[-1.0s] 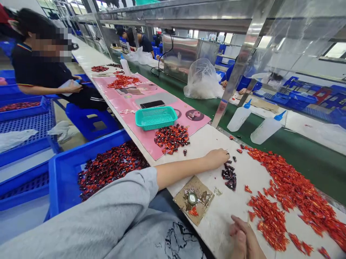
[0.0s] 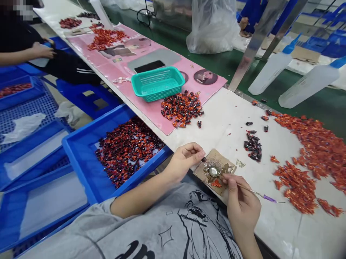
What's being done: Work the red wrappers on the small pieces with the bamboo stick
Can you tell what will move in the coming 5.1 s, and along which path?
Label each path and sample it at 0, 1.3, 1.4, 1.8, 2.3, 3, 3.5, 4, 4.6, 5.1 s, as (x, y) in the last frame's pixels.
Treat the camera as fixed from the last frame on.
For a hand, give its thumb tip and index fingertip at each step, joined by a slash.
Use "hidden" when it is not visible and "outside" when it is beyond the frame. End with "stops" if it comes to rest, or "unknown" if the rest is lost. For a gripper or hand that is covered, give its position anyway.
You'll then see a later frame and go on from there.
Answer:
bamboo stick with purple end: (251, 191) (258, 194) (257, 194) (258, 201) (264, 204) (267, 214) (321, 205) (273, 203) (252, 205) (241, 198)
small dark plastic piece: (204, 159) (211, 172) (211, 173) (211, 175) (215, 182) (216, 186) (212, 175) (216, 182) (216, 191) (213, 190)
small red wrapper: hidden hidden hidden hidden hidden hidden hidden (241, 187) (224, 182) (221, 184)
left hand: (208, 154)/(199, 155) (216, 172)/(213, 166) (216, 172)/(213, 167) (215, 175)/(214, 169) (219, 183)/(219, 176) (222, 187)/(221, 180) (216, 175)/(214, 169) (221, 180)/(219, 177) (221, 190)/(222, 185) (219, 189)/(221, 187)
right hand: (230, 179)/(222, 180) (235, 177)/(225, 179) (233, 177)/(224, 178) (234, 183)/(224, 181) (238, 185)/(229, 181) (237, 191)/(228, 186) (291, 193)/(290, 189) (250, 194)/(245, 192) (225, 186)/(222, 185) (219, 186)/(224, 181)

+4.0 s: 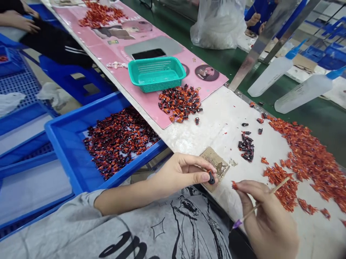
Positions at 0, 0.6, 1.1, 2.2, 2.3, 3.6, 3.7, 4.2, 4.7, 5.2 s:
bamboo stick with purple end: (263, 201) (244, 202) (234, 195) (243, 195) (243, 197) (232, 216) (233, 215) (227, 192) (225, 174) (226, 171)
small dark plastic piece: (211, 178) (211, 187) (208, 186) (213, 180) (213, 179) (202, 208) (202, 204) (205, 181) (214, 175) (217, 172)
small red wrapper: (235, 185) (219, 179) (215, 181) (225, 175) (227, 174) (203, 203) (207, 208) (207, 183) (218, 176) (221, 174)
left hand: (217, 177)/(214, 173) (216, 187)/(217, 182) (215, 186)/(216, 183) (218, 180)/(218, 176) (218, 178)/(217, 175) (206, 223)/(187, 208) (206, 219)/(190, 205) (204, 184)/(198, 188) (222, 186)/(202, 180) (212, 179)/(205, 184)
right hand: (242, 192)/(238, 190) (220, 183)/(217, 182) (214, 183)/(219, 178) (222, 180)/(228, 175) (224, 182)/(230, 177) (197, 205)/(194, 206) (198, 214)/(200, 199) (204, 185)/(207, 175) (215, 179)/(207, 168) (215, 174)/(203, 167)

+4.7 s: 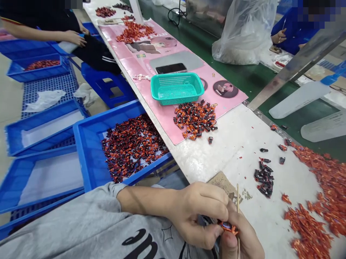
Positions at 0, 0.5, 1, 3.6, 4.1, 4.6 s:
bamboo stick with purple end: (238, 227) (243, 230) (240, 253) hidden hidden hidden
small dark plastic piece: (225, 227) (231, 226) (224, 238) (94, 212) outside outside
small red wrapper: (231, 229) (236, 231) (230, 244) (96, 215) outside outside
left hand: (236, 251)/(211, 232) (223, 232)/(214, 238) (216, 235)/(210, 238) (116, 213)/(109, 212) (134, 253)/(120, 254) (166, 252)/(158, 251)
right hand: (226, 232)/(217, 210) (229, 233)/(213, 215) (221, 247)/(212, 225) unknown

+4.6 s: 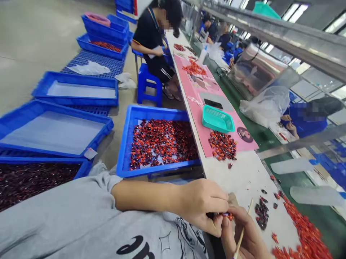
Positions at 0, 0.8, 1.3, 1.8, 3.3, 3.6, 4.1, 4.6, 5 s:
bamboo stick with purple end: hidden (267, 236) outside outside (256, 240) (254, 244) (262, 243) (268, 241) (269, 240)
small dark plastic piece: (226, 215) (260, 219) (207, 135) stops
small red wrapper: (230, 216) (262, 220) (207, 135) stops
small dark plastic piece: hidden hidden hidden hidden hidden (236, 193) (236, 203) (238, 206) (239, 206)
left hand: (222, 221)/(218, 219) (259, 220)/(262, 219) (205, 137)/(206, 137) (246, 195)/(248, 197) (243, 191)/(235, 185) (244, 198)/(237, 193) (240, 208)/(236, 201) (244, 210)/(239, 203) (248, 213)/(239, 206)

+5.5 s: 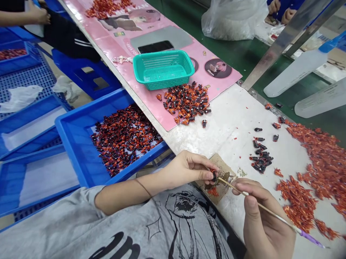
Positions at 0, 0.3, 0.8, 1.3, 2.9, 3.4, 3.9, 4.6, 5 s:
bamboo stick with purple end: (267, 210) (266, 213) (267, 219) (269, 222) hidden (271, 215) (270, 223) (267, 234) (264, 231)
small dark plastic piece: (214, 176) (214, 177) (216, 180) (216, 183) (221, 183) (217, 188) (227, 188) (224, 204) (221, 202)
small red wrapper: hidden hidden hidden hidden hidden (233, 191) (231, 191) (228, 208) (224, 205)
left hand: (220, 180)/(219, 171) (221, 182)/(220, 174) (224, 186)/(223, 177) (225, 190)/(224, 180) (220, 187)/(223, 185) (219, 198)/(219, 180) (243, 205)/(229, 181) (235, 224)/(219, 199) (238, 212)/(217, 200)
right hand: (244, 195)/(237, 191) (241, 193)/(234, 191) (241, 196)/(233, 193) (240, 198)/(232, 196) unknown

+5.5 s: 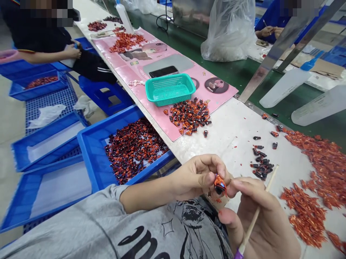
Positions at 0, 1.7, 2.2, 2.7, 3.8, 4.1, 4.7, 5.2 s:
bamboo stick with purple end: (257, 212) hidden hidden hidden (254, 216) (242, 207) (254, 198) (263, 200)
small dark plastic piece: (220, 188) (208, 190) (165, 111) (167, 116) stops
small red wrapper: (220, 182) (211, 192) (166, 110) (167, 116) stops
small dark plastic piece: hidden hidden hidden hidden (260, 156) (247, 159) (212, 169) (215, 177)
left hand: (217, 177)/(217, 179) (211, 199)/(203, 195) (168, 115)/(165, 117) (257, 167)/(258, 171) (248, 162)/(246, 168) (225, 159)/(227, 160) (217, 171)/(219, 165) (219, 180)/(219, 172)

